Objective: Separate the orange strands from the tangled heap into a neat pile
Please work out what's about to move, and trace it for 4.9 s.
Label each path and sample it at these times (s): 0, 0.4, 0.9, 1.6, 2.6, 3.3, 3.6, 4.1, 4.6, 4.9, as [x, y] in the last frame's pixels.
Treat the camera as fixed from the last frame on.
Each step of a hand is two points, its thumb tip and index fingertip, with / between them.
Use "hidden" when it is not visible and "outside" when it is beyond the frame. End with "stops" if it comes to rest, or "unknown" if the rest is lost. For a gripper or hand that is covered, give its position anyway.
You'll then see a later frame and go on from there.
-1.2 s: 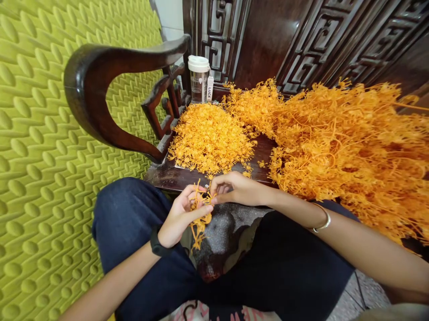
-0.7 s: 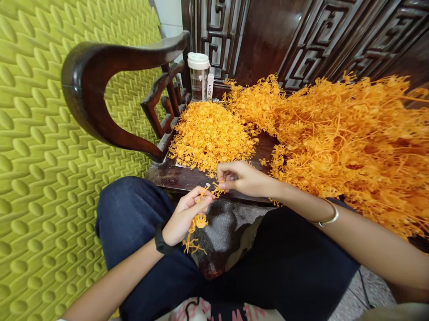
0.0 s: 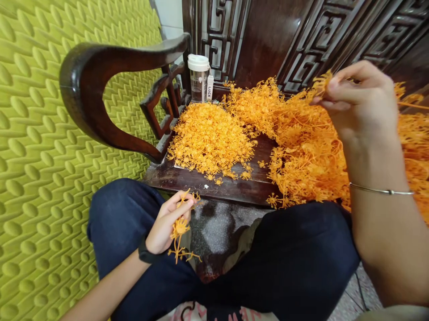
branching orange plastic sprig: [180, 227] [198, 223] [203, 218] [200, 226] [201, 215] [200, 217] [193, 225] [206, 187] [213, 179] [214, 183]
small orange floret: [322, 86] [288, 98] hidden hidden hidden hidden hidden hidden hidden hidden
left hand: [195, 200]/[194, 203] [207, 200]/[207, 197] [205, 205]/[205, 187] [211, 212]/[202, 196] [206, 196]/[206, 203] [199, 195]/[200, 200] [194, 210]/[196, 217] [220, 157]/[218, 161] [220, 161]/[212, 154] [224, 170]/[209, 166]
right hand: [317, 89]/[328, 90] [294, 106]/[289, 98] [220, 172]/[219, 172] [208, 213]/[217, 199] [213, 178]/[216, 182] [236, 140]/[232, 146] [408, 60]/[421, 40] [248, 121]/[244, 119] [215, 167]/[223, 170] [225, 171]/[229, 165]

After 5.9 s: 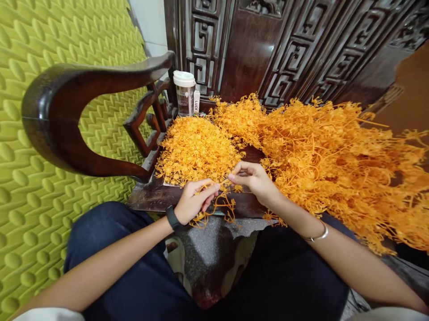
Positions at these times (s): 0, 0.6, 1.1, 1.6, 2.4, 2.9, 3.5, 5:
branching orange plastic sprig: [217, 203] [206, 212] [211, 209] [208, 222] [210, 239] [205, 235] [205, 232] [211, 242]
left hand: [217, 186]/[213, 198] [217, 198]/[215, 192] [201, 176]/[214, 176] [209, 187]/[216, 178] [220, 221]/[219, 224] [223, 203]/[214, 221] [221, 200]/[214, 218] [226, 232]/[226, 201]
right hand: [232, 171]/[241, 174] [301, 133]/[312, 129] [229, 181]/[226, 181] [210, 215]/[207, 210] [217, 211]/[224, 214] [225, 181]/[235, 195] [223, 174]/[227, 189] [216, 218]/[207, 218]

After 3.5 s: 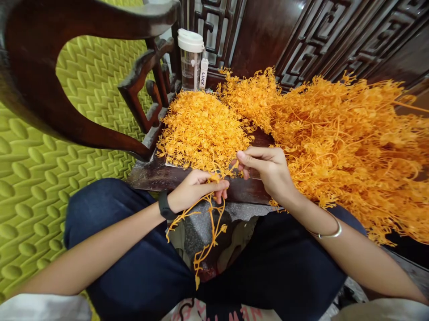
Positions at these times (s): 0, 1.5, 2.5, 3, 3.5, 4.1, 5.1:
branching orange plastic sprig: [212, 214] [215, 225] [211, 221] [198, 211] [220, 225] [228, 207] [220, 202]
left hand: [231, 182]/[221, 201] [232, 215]/[232, 185] [229, 188]/[226, 204] [225, 176]/[215, 194] [234, 196]/[231, 201] [228, 209]/[236, 179] [218, 177]/[225, 186]
right hand: [235, 154]/[238, 171] [222, 201]/[213, 201] [229, 174]/[236, 172] [254, 141]/[259, 145] [317, 107]/[314, 89] [238, 150]/[238, 152] [222, 185]/[225, 187]

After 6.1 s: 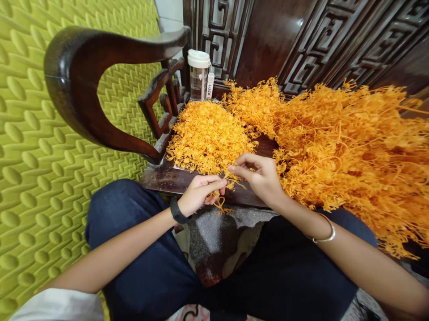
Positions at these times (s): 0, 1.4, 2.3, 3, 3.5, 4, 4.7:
branching orange plastic sprig: [220, 196] [220, 199] [244, 195] [266, 147] [270, 138] [273, 141] [171, 219]
left hand: [228, 180]/[223, 193] [226, 196]/[226, 184] [205, 173]/[222, 167] [203, 172]/[230, 184] [197, 169]/[227, 178] [212, 180]/[228, 182] [86, 273]/[105, 263]
right hand: [226, 170]/[232, 177] [223, 189]/[221, 168] [260, 151]/[260, 153] [310, 117]/[300, 123] [317, 113]/[324, 116] [320, 114]/[330, 114] [246, 170]/[245, 181]

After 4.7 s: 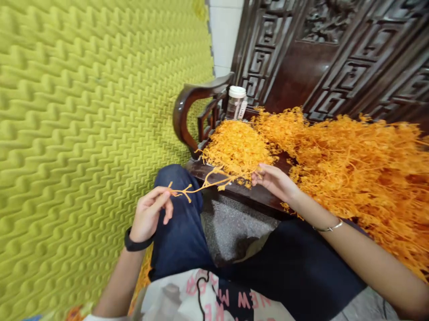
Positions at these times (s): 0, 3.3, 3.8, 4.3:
right hand: [260, 166]/[258, 174] outside [406, 97]/[405, 96] [404, 119]/[396, 121]

